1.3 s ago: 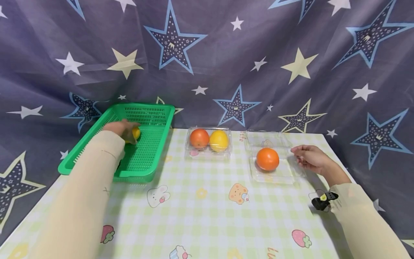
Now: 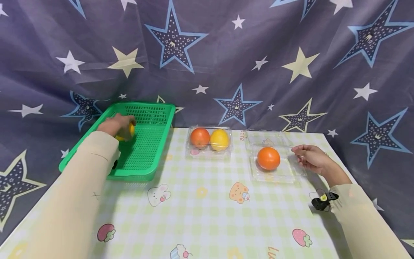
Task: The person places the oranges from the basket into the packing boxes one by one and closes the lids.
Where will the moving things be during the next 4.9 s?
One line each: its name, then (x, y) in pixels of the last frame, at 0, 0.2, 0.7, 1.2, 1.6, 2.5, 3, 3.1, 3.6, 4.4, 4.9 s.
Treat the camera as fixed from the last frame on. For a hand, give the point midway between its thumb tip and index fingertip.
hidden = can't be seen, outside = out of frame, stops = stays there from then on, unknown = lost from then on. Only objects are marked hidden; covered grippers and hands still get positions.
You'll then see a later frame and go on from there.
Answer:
yellow lemon-like fruit: (127, 131) (131, 122) (155, 110) (192, 116) (220, 121) (280, 145) (297, 162) (296, 162) (294, 163) (287, 166) (287, 166)
left hand: (128, 131) (132, 124) (155, 114) (192, 123) (219, 131) (278, 148) (295, 164) (296, 165) (294, 164) (277, 147) (258, 139)

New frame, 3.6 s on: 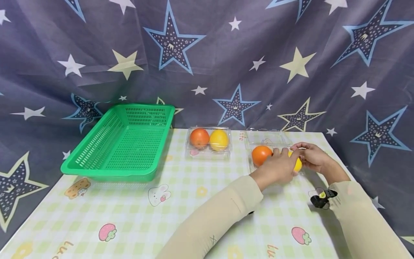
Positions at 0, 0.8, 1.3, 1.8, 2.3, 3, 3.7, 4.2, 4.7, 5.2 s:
clear plastic clamshell box: (271, 153) (271, 153) (271, 153) (274, 158) (274, 157) (275, 154) (276, 154) (276, 157) (276, 160) (275, 162)
left hand: (293, 163) (275, 146) (257, 139) (249, 134) (245, 134) (241, 130) (243, 127) (245, 130) (248, 138) (247, 149)

